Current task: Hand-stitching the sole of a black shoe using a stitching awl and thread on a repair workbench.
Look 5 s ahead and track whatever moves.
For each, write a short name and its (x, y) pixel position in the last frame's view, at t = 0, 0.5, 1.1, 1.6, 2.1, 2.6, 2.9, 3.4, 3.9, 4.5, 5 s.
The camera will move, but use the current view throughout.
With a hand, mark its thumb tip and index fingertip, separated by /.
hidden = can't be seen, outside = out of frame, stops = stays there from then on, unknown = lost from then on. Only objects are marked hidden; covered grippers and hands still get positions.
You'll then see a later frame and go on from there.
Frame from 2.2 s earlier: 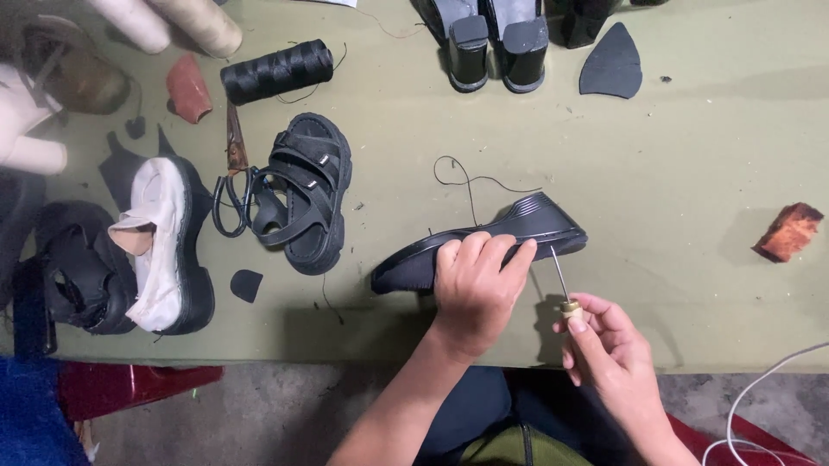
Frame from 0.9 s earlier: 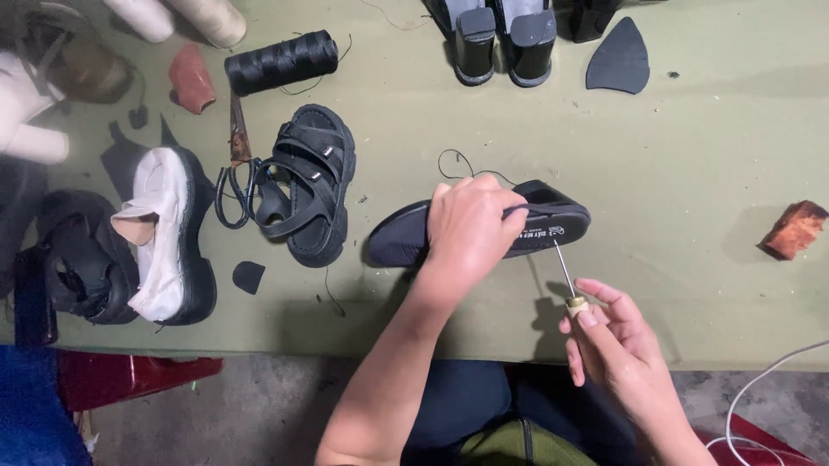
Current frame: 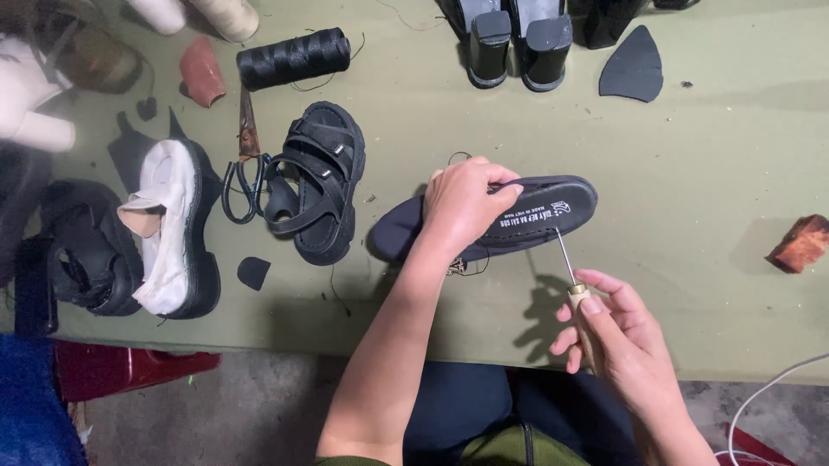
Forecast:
black wedge-heeled shoe: (483, 220) (486, 226) (487, 228) (488, 230) (500, 245) (508, 269) (509, 273) (505, 254) (495, 237) (493, 227) (491, 223)
wooden-handled stitching awl: (578, 294) (576, 289) (575, 285) (580, 283) (618, 299) (646, 304) (653, 290) (628, 289) (588, 314) (583, 290) (576, 277)
left hand: (513, 185)/(520, 184) (521, 198)/(524, 196) (524, 198)/(525, 199) (519, 198)/(526, 199) (529, 226)/(551, 237) (554, 285)/(565, 291) (555, 297)/(563, 300) (542, 251)/(551, 262) (536, 229)/(548, 226) (524, 206)/(538, 198) (522, 200)/(537, 194)
right hand: (585, 301)/(573, 276) (582, 296)/(570, 272) (581, 291)/(572, 267) (586, 291)/(576, 267) (630, 315)/(616, 283) (649, 318)/(651, 282) (609, 300)/(662, 259) (609, 299)/(635, 258) (589, 322)/(580, 284) (582, 298)/(581, 255) (574, 284)/(575, 241)

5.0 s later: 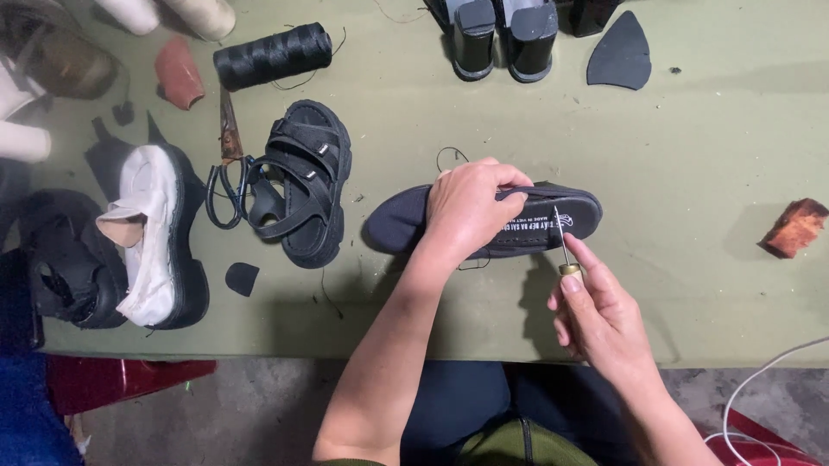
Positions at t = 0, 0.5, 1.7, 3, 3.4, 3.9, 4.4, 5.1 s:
black wedge-heeled shoe: (482, 220) (483, 220) (496, 235) (498, 237) (498, 238) (506, 246) (509, 244) (494, 237)
wooden-handled stitching awl: (570, 272) (568, 267) (582, 281) (586, 282) (588, 282) (599, 292) (600, 294) (587, 300)
left hand: (513, 195)/(528, 188) (516, 194)/(532, 189) (542, 211)/(548, 207) (541, 216)/(549, 210) (539, 217)/(548, 216) (553, 224)/(563, 229) (558, 230)/(563, 242) (538, 225)/(549, 220)
right hand: (568, 279)/(568, 235) (568, 274)/(566, 231) (583, 284)/(576, 244) (587, 287)/(579, 246) (587, 289)/(582, 246) (593, 305)/(593, 260) (593, 305)/(590, 263) (586, 313)/(582, 268)

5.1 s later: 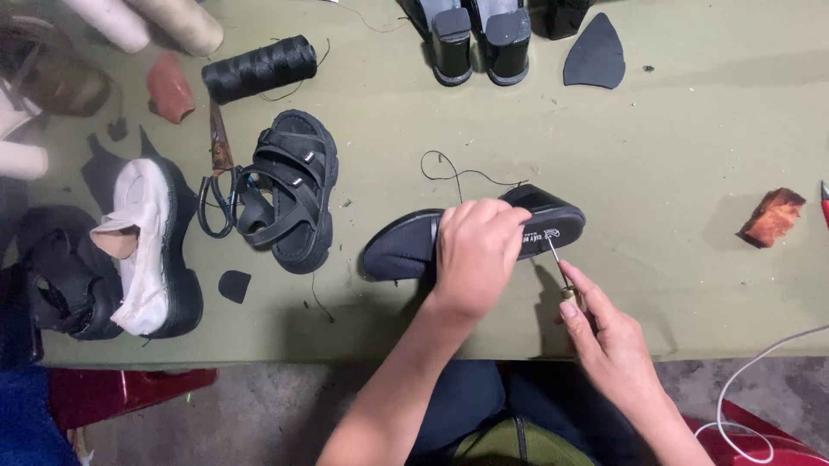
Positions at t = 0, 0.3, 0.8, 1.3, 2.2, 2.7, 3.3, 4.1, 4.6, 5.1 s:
black wedge-heeled shoe: (474, 237) (468, 229) (468, 230) (470, 231) (469, 231) (466, 229) (463, 223) (464, 226) stops
wooden-handled stitching awl: (569, 295) (559, 286) (551, 274) (555, 281) (553, 279) (563, 274) (556, 277) (563, 275) (559, 275) (550, 274)
left hand: (516, 224)/(526, 219) (501, 210)/(510, 196) (495, 210)/(515, 210) (502, 218)/(517, 217) (507, 226)/(519, 213) (503, 216)/(514, 206) (489, 205)/(508, 193) (482, 201)/(513, 198) (497, 212)/(512, 198) (503, 219)/(517, 208)
right hand: (567, 308)/(563, 264) (559, 296)/(554, 257) (553, 283)/(546, 243) (555, 290)/(547, 249) (554, 289)/(547, 248) (565, 283)/(559, 243) (558, 286)/(550, 244) (564, 284)/(559, 243) (560, 282)/(555, 245) (551, 283)/(544, 250)

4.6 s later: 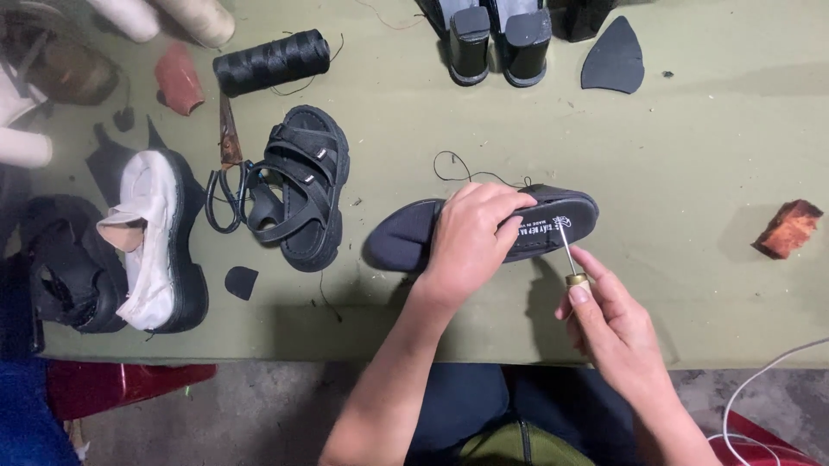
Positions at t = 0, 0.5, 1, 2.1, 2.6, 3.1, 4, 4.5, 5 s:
wooden-handled stitching awl: (576, 281) (567, 280) (575, 285) (519, 318) (541, 327) (583, 292) (572, 286) (569, 286) (567, 278)
left hand: (515, 215)/(530, 201) (520, 222)/(536, 212) (513, 224)/(536, 216) (505, 218)/(542, 222) (508, 218)/(541, 221) (517, 228)/(537, 213) (521, 224)/(536, 217) (520, 222)/(536, 222) (518, 215)/(536, 214)
right hand: (578, 289)/(572, 250) (569, 289)/(560, 255) (575, 294)/(569, 256) (520, 325)/(502, 293) (542, 335)/(521, 300) (585, 300)/(577, 261) (573, 296)/(565, 256) (570, 290)/(563, 253) (567, 289)/(560, 250)

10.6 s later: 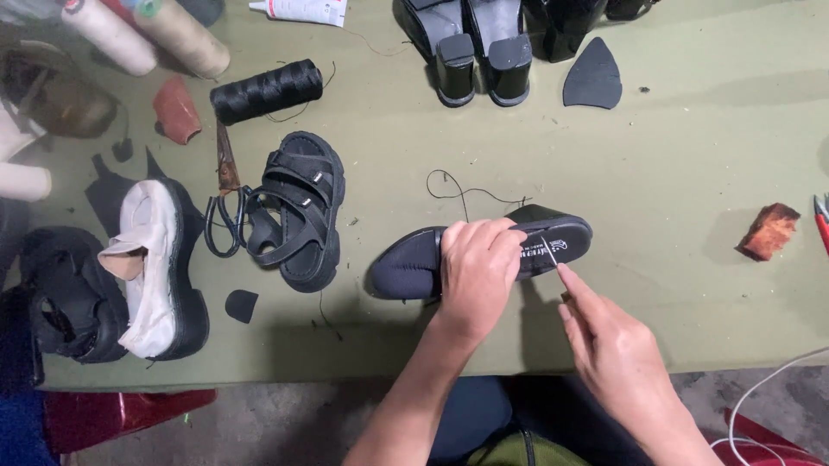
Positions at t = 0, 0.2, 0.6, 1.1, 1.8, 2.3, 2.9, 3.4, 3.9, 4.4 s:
black wedge-heeled shoe: (481, 254) (483, 253) (478, 247) (463, 209) stops
wooden-handled stitching awl: (569, 295) (567, 295) (567, 275) (548, 230) (544, 227) (539, 227) (536, 225) (536, 219) stops
left hand: (510, 241)/(524, 239) (511, 242)/(523, 240) (507, 229)/(514, 225) (492, 191)/(498, 179) (495, 191)/(499, 177) (491, 193)/(498, 178) (493, 187)/(499, 176) (494, 189)/(497, 183) stops
right hand: (566, 317)/(563, 270) (564, 313)/(560, 269) (564, 289)/(556, 249) (544, 244)/(539, 213) (545, 242)/(537, 214) (539, 242)/(531, 207) (539, 240)/(531, 202) (537, 233)/(525, 203) (540, 227)/(525, 195) (530, 227)/(521, 196)

